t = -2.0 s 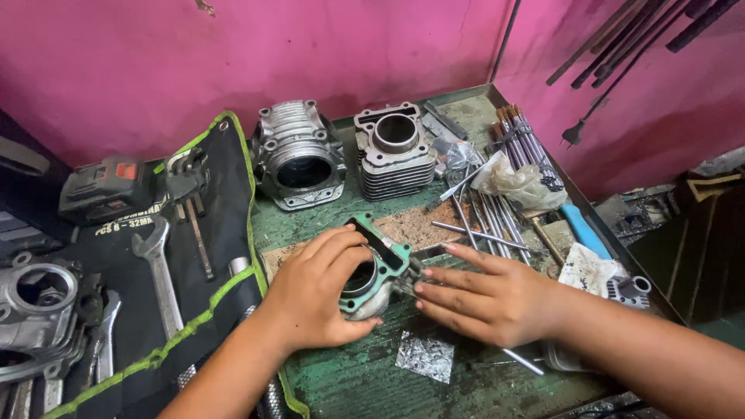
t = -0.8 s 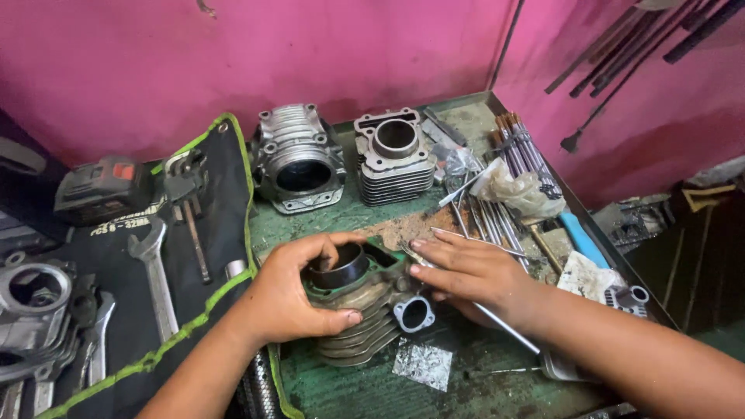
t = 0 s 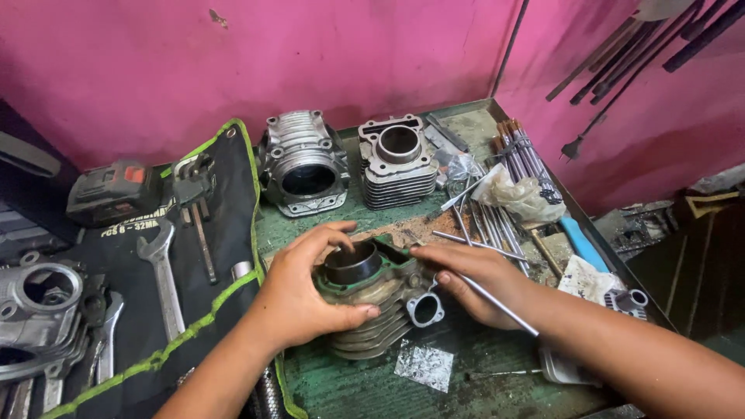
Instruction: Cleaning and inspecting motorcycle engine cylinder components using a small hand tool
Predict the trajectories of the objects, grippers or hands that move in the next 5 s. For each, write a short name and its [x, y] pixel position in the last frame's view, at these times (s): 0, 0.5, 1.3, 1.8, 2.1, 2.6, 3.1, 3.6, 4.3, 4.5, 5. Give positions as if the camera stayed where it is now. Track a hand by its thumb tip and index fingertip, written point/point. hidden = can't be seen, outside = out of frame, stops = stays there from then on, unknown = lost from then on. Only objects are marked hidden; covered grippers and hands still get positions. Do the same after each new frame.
dirty finned engine cylinder with green gasket: [372, 298] [364, 266] [369, 257] [369, 255] [378, 249] [386, 245] [385, 244] [378, 241] [380, 249] stops
thin brush with lilac handle: [473, 285] [467, 287] [473, 308] [470, 313] [468, 313] [471, 300] [472, 305] [462, 309] [463, 314] [482, 306] [490, 300]
left hand: [374, 313]/[351, 256] [350, 240]/[324, 207] [380, 276]/[336, 210] [380, 274]/[339, 210] [379, 264]/[358, 210] [382, 252]/[354, 204] [383, 256]/[346, 195] [372, 265]/[340, 203] [371, 264]/[341, 210] [373, 258]/[339, 200] [390, 275]/[352, 214]
right hand: [439, 277]/[417, 252] [431, 276]/[419, 242] [430, 304]/[426, 258] [422, 313]/[415, 267] [422, 311]/[421, 274] [423, 283]/[429, 281] [428, 285]/[431, 282] [417, 286]/[418, 282] [422, 292]/[416, 288] [435, 284]/[427, 286] [448, 285]/[436, 264]

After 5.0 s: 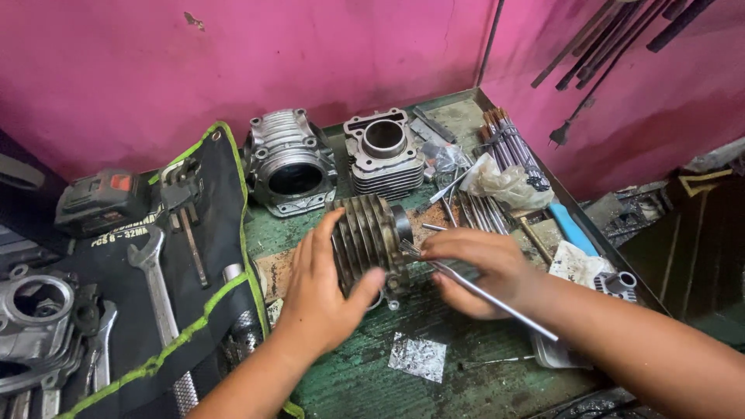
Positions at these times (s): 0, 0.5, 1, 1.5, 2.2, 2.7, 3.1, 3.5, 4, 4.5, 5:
thin brush with lilac handle: [477, 290] [450, 287] [461, 302] [448, 283] [475, 280] [463, 250] [450, 290] [458, 286] [449, 292] [465, 301] [468, 306]
left hand: [378, 270]/[339, 211] [400, 303]/[341, 218] [397, 302]/[340, 219] [398, 303]/[339, 218] [397, 303]/[339, 217] [396, 301]/[339, 215] [395, 302]/[339, 216] [397, 308]/[343, 217] [395, 315]/[348, 222] [383, 316]/[386, 241] [354, 317]/[386, 250]
right hand: [435, 277]/[423, 257] [419, 273]/[405, 254] [414, 287]/[405, 266] [381, 282]/[375, 265] [422, 270]/[416, 251] [406, 234]/[395, 225] [402, 284]/[399, 259] [405, 279]/[405, 253] [402, 280]/[399, 261] [405, 287]/[406, 272] [405, 291]/[409, 273]

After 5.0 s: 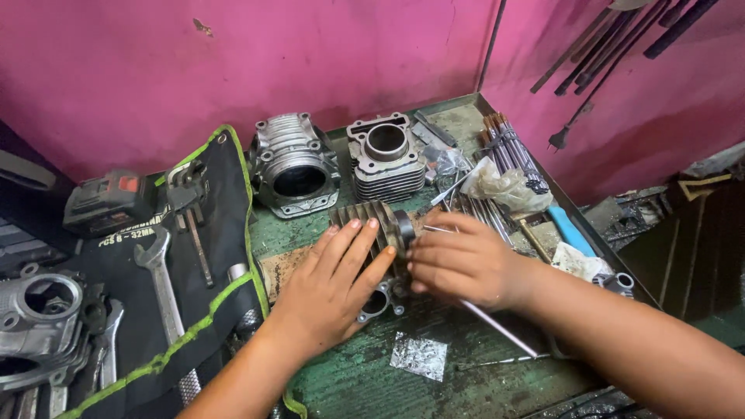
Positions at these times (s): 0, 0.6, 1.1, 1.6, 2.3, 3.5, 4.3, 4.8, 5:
thin brush with lilac handle: [469, 305] [455, 305] [453, 316] [464, 304] [448, 286] [481, 277] [475, 279] [482, 283] [481, 280]
left hand: [356, 316]/[389, 250] [359, 323]/[382, 244] [360, 324]/[380, 246] [365, 324]/[383, 249] [371, 301]/[390, 256] [383, 294]/[399, 267] [371, 292]/[394, 264] [360, 312]/[392, 266] [392, 325]/[390, 265]
right hand: [407, 290]/[411, 272] [400, 283]/[405, 268] [400, 296]/[406, 281] [401, 289]/[409, 271] [398, 265]/[397, 251] [421, 258]/[418, 252] [415, 258]/[413, 249] [420, 267]/[417, 257] [417, 267]/[416, 259]

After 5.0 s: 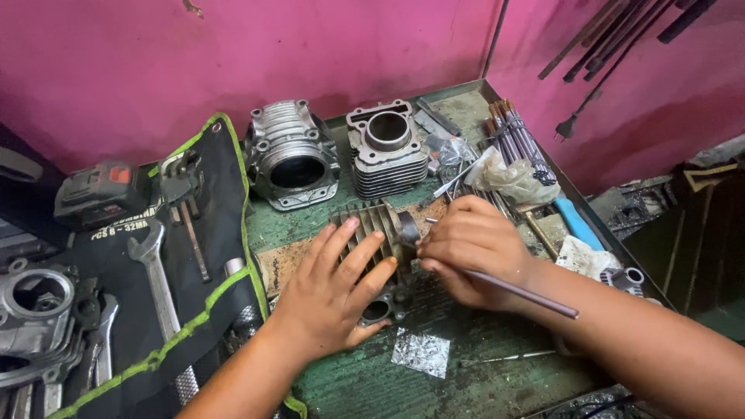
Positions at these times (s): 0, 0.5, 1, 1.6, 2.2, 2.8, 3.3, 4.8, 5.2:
thin brush with lilac handle: [489, 279] [498, 260] [487, 246] [484, 294] [472, 301] [472, 302] [475, 272] [473, 272] [485, 256]
left hand: [393, 322]/[392, 261] [374, 322]/[391, 265] [368, 322]/[392, 265] [375, 318]/[387, 255] [381, 314]/[385, 251] [381, 315]/[385, 249] [377, 312]/[384, 247] [376, 312]/[384, 243] [380, 307]/[384, 243]
right hand: [421, 265]/[420, 256] [431, 246]/[425, 249] [425, 235]/[422, 242] [415, 276]/[422, 263] [408, 283]/[413, 266] [408, 290]/[417, 281] [409, 268]/[410, 267] [419, 276]/[410, 265] [435, 263]/[420, 264]

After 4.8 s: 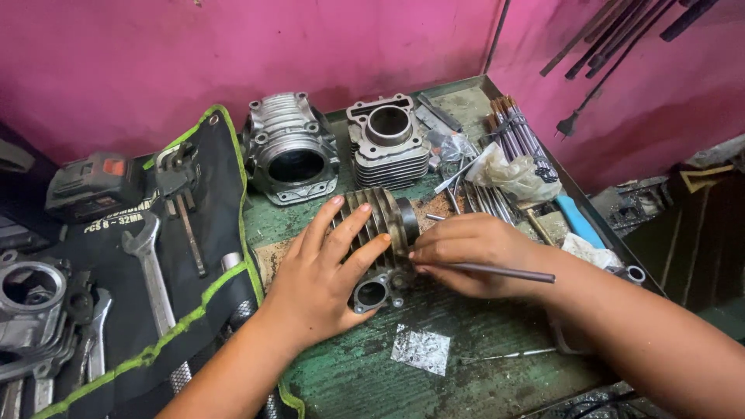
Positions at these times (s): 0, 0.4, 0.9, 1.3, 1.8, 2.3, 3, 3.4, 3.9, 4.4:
thin brush with lilac handle: [477, 268] [490, 251] [463, 273] [467, 264] [477, 260] [485, 274] [479, 300] [482, 294] stops
right hand: [422, 271]/[413, 260] [439, 258]/[423, 259] [419, 277]/[427, 275] [415, 267]/[426, 266] [424, 261]/[422, 253] [432, 273]/[428, 257] [424, 284]/[422, 281] [426, 281]/[420, 277] [426, 281]/[418, 271] [425, 282]/[423, 281]

